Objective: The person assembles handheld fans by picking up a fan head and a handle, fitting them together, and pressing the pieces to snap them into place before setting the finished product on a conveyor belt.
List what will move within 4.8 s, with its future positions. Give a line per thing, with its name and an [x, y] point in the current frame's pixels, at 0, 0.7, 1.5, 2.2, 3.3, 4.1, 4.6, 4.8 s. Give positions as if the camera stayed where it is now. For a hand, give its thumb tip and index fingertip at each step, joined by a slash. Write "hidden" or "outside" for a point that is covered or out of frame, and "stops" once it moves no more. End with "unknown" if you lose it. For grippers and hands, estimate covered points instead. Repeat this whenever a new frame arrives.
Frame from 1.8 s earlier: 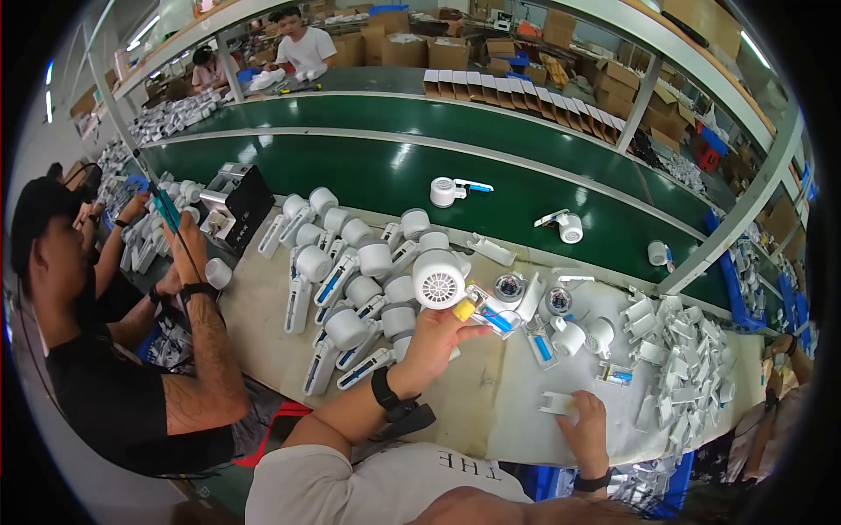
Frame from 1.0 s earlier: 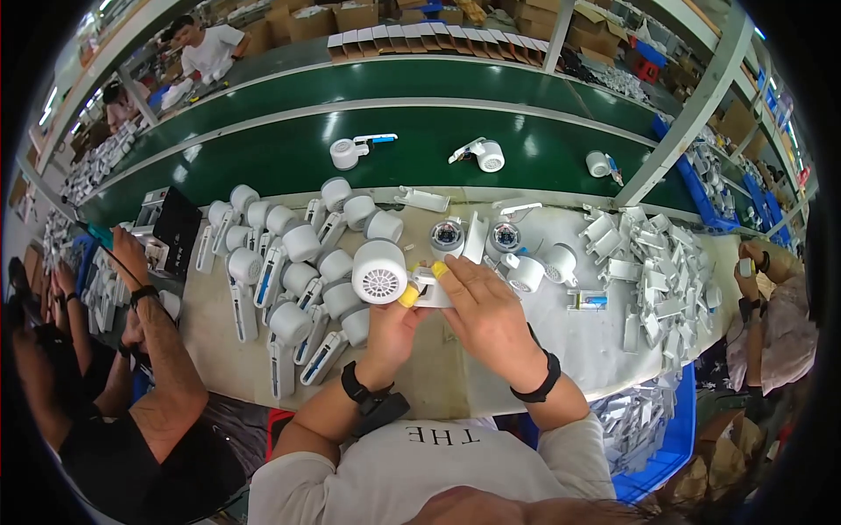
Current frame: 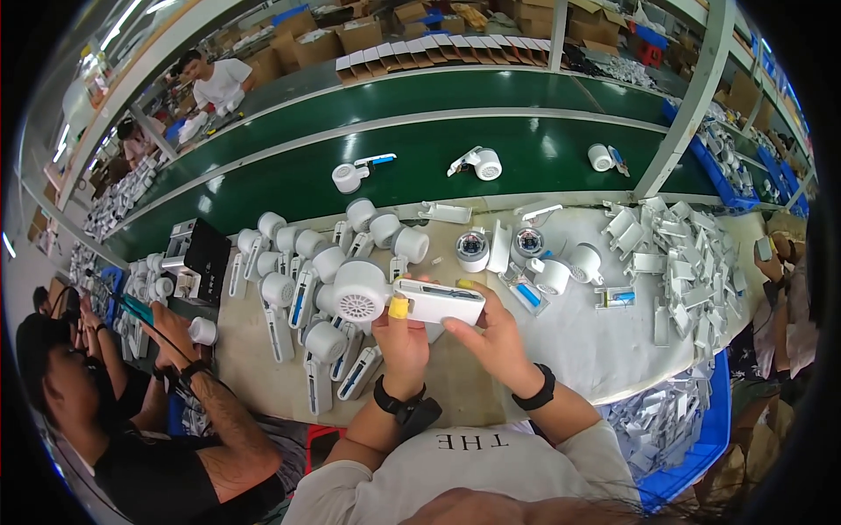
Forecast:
white handheld fan: [392, 295] [393, 296] [360, 310] [249, 315] hidden [206, 332] stops
white handheld fan: [359, 172] [359, 172] [359, 172] [359, 172] [430, 187] [490, 309] [488, 297] [483, 292]
white plastic handle cover: [440, 304] [430, 303] [455, 319] hidden hidden hidden hidden hidden
left hand: [401, 299]/[397, 277] [406, 301]/[398, 277] [404, 308]/[407, 280] [252, 322]/[246, 317] [412, 165]/[411, 137] [458, 299]/[472, 280] [469, 297]/[476, 292] [473, 299]/[476, 293]
right hand: [451, 322]/[468, 283] [439, 324]/[434, 284] [465, 342]/[480, 328] [471, 327]/[465, 314] [504, 263]/[500, 224] [558, 297]/[518, 283] [527, 315]/[537, 247] [529, 304]/[534, 235]

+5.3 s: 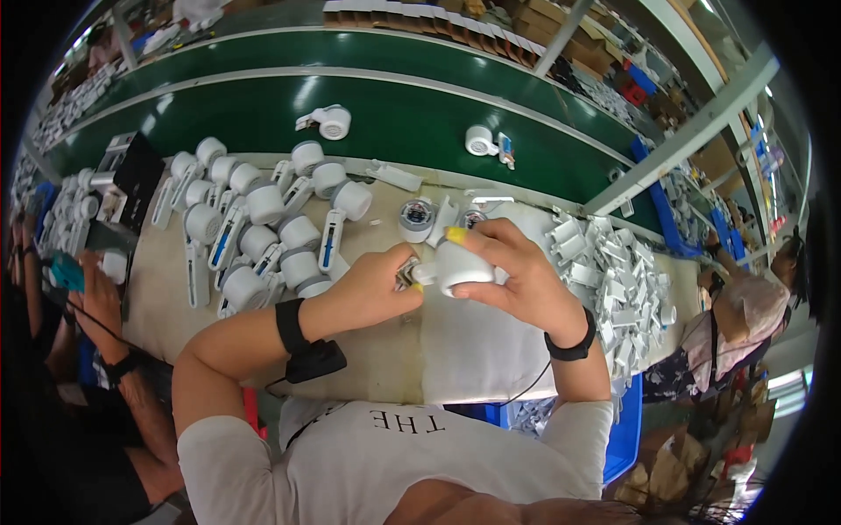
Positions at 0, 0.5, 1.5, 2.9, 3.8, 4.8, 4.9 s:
white handheld fan: [444, 269] [440, 309] [422, 254] [358, 239] [129, 235] hidden hidden
white handheld fan: [327, 121] [327, 121] [327, 121] [327, 121] [327, 121] [308, 103] [360, 137]
white plastic handle cover: hidden hidden [562, 230] [397, 262] hidden hidden hidden
left hand: [415, 293]/[410, 270] [400, 332]/[401, 321] [396, 266]/[413, 260] [363, 252]/[364, 231] [160, 254]/[153, 249] [307, 97]/[315, 85] [353, 120]/[360, 107]
right hand: [459, 298]/[459, 235] [437, 323]/[433, 279] [567, 254]/[558, 245] [401, 281]/[417, 236] [388, 310]/[380, 279] [435, 263]/[433, 226] [435, 241]/[456, 172]

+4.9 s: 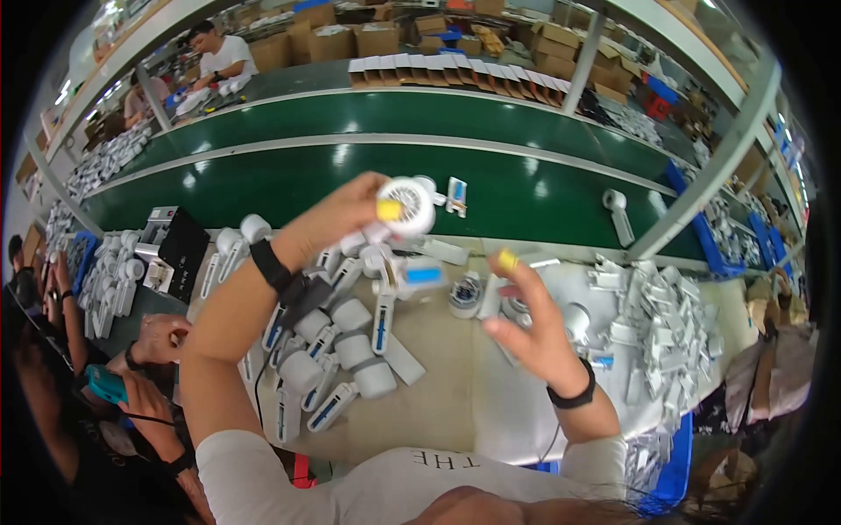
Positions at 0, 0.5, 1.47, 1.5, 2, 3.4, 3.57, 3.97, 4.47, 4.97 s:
white handheld fan: [405, 230] [478, 371] [501, 357] [502, 356] [502, 356] [476, 325] [474, 326] [457, 335] [433, 328] [422, 336]
white plastic handle cover: hidden hidden hidden hidden hidden [658, 342] [523, 365] [491, 354] [479, 351] [460, 369]
left hand: [396, 205]/[401, 187] [500, 333]/[508, 364] [476, 366]/[484, 358] [477, 372]/[486, 363] [477, 377]/[476, 361] [487, 349]/[497, 332] [478, 340]/[488, 328] [467, 350]/[469, 330] [447, 338]/[450, 312] [431, 352]/[431, 323]
right hand: [483, 331]/[502, 260] [493, 405]/[522, 362] [530, 390]/[564, 330] [538, 388]/[569, 327] [531, 391]/[551, 342] [639, 364]/[659, 339] [525, 382]/[551, 340] [478, 373]/[499, 331] [489, 366]/[516, 326] [467, 392]/[481, 373]

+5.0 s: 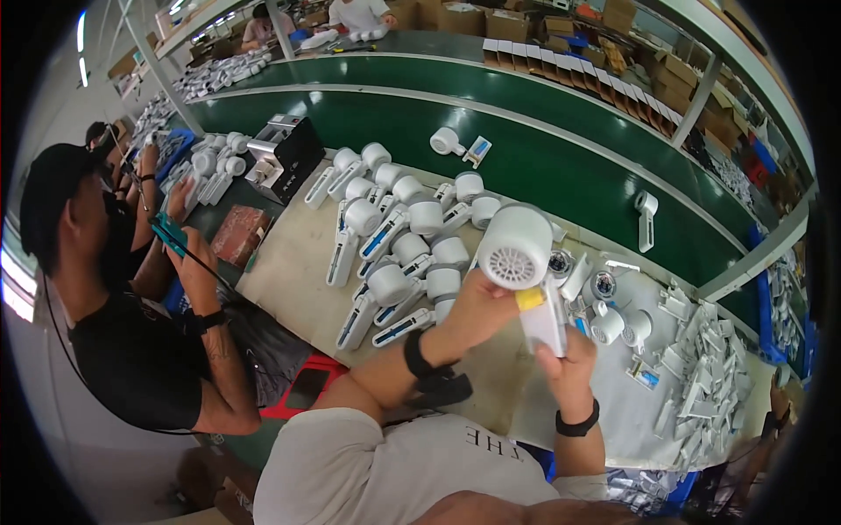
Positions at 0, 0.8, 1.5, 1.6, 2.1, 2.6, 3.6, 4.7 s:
white handheld fan: [526, 273] [352, 237] [273, 221] stops
white handheld fan: [459, 146] [448, 146] [516, 139] [553, 181] [556, 320] [604, 341] [583, 337] [585, 336]
left hand: [526, 293]/[533, 267] [428, 151]/[432, 143] [526, 127]/[523, 125] [560, 157]/[561, 157] [539, 271]/[563, 282] [565, 356]/[571, 300] [558, 341]/[558, 337] [556, 341]/[555, 333]
right hand: [538, 349]/[554, 337] [547, 354]/[552, 339] [566, 320]/[597, 283] [557, 299]/[605, 250] [581, 355]/[577, 302] [638, 334]/[637, 305] [601, 364]/[624, 301] [595, 367]/[626, 305]

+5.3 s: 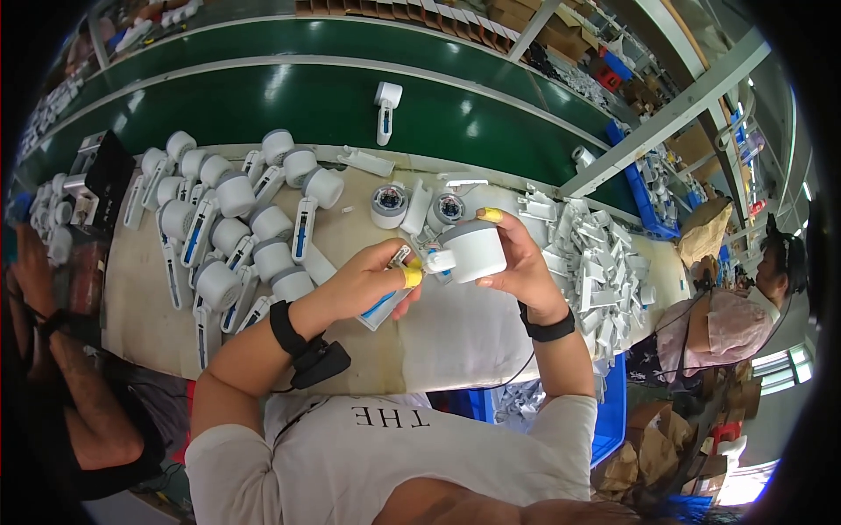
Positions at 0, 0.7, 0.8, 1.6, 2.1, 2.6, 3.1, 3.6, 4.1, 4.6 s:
white handheld fan: [442, 262] [447, 271] [444, 270] [438, 270] [436, 317] [400, 245] [379, 239] [368, 248] [355, 252] [297, 218]
white plastic handle cover: hidden hidden hidden hidden [589, 318] [566, 305] [442, 265] [428, 270] [423, 274] [306, 277]
left hand: [413, 275]/[413, 274] [421, 295]/[421, 290] [420, 294]/[418, 289] [412, 302]/[407, 279] [410, 328]/[411, 322] [404, 256]/[412, 246] [375, 251]/[382, 234] [376, 259]/[376, 237] [371, 260]/[371, 230] [287, 243]/[284, 211]
right hand: [478, 287]/[480, 213] [483, 297]/[475, 226] [475, 295]/[471, 224] [455, 292]/[447, 232] [469, 324]/[460, 284] [555, 320]/[570, 304] [419, 297]/[432, 253] [410, 289]/[422, 245] [414, 294]/[409, 277] [386, 298]/[397, 284]

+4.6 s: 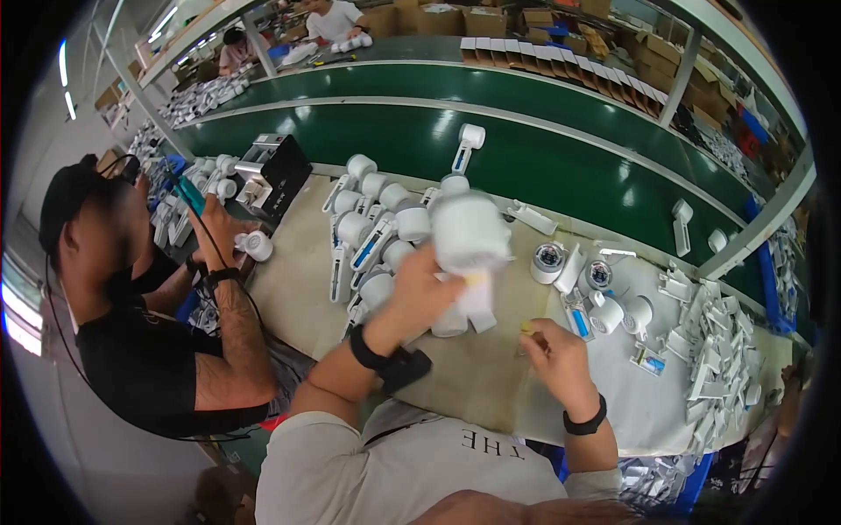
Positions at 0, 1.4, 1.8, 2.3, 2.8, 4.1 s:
white handheld fan: [467, 146] [404, 124] [300, 181] hidden hidden hidden
white handheld fan: [682, 224] [682, 224] [662, 221] [605, 203] [380, 174] hidden
white handheld fan: [719, 243] [719, 243] [719, 243] [719, 243] [719, 243] [629, 281]
left hand: [458, 273]/[461, 245] [387, 126]/[378, 124] [279, 180]/[276, 180] [409, 169]/[417, 157] [385, 181]/[379, 170] [619, 322]/[625, 262]
right hand: [527, 341]/[539, 331] [651, 260]/[656, 256] [654, 233]/[663, 229] [606, 233]/[609, 210] [568, 325]/[570, 286] [658, 272]/[659, 244]

